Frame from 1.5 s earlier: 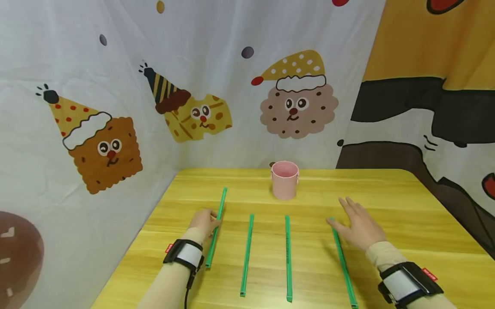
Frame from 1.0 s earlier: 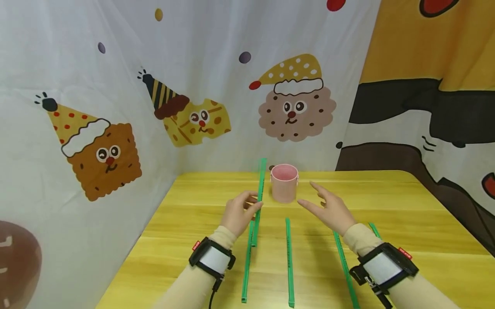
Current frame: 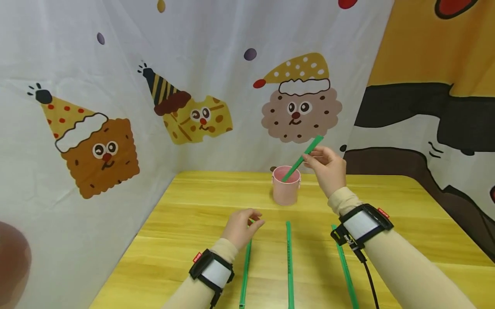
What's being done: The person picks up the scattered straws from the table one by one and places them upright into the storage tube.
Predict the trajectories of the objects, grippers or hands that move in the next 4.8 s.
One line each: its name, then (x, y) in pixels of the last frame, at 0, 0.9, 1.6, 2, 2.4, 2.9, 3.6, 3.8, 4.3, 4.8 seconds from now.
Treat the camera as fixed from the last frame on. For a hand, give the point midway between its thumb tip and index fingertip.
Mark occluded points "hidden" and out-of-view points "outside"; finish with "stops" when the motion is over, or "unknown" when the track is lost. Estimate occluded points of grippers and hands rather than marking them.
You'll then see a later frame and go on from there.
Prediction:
green straw: (302, 160) (300, 179) stops
green straw: (247, 264) (247, 264) (244, 258) (246, 232) (273, 204) (297, 206) (305, 156) (301, 159) (297, 169) (296, 176)
left hand: (266, 219) (253, 253) (244, 255) (249, 229) (274, 207) (297, 211) (291, 250) (291, 256) (291, 264) (287, 264)
right hand: (308, 153) (311, 173) (325, 179) (328, 182) (319, 181) (304, 184) (314, 147) (309, 152) (303, 163) (297, 168)

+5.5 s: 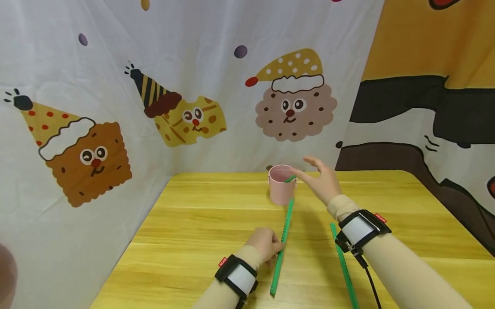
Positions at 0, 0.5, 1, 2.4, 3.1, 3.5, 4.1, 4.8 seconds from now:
green straw: (282, 248) (291, 209) (300, 190) (293, 175) stops
green straw: (379, 243) (379, 243) (379, 243) (379, 243) (379, 243) (379, 243) (363, 236) (303, 206)
left hand: (284, 252) (294, 220) (289, 216) (276, 218) (271, 221) (274, 224) (280, 223) (307, 215)
right hand: (302, 163) (304, 183) (307, 173) (306, 164) (349, 205) (379, 238) (364, 215) (308, 196)

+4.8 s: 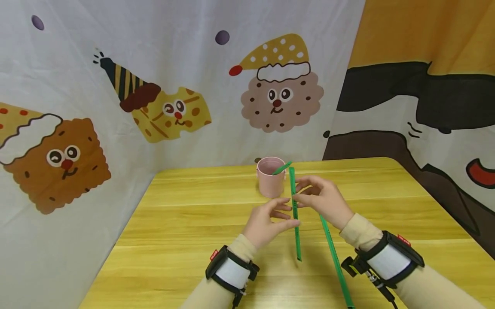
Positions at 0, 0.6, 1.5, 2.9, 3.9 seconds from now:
green straw: (336, 260) (336, 260) (336, 260) (336, 260) (338, 248)
green straw: (295, 214) (287, 210) (257, 138) (279, 167) (279, 167)
left hand: (297, 210) (295, 217) (266, 146) (270, 170) (263, 179)
right hand: (297, 189) (291, 185) (316, 202) (325, 214) (332, 216)

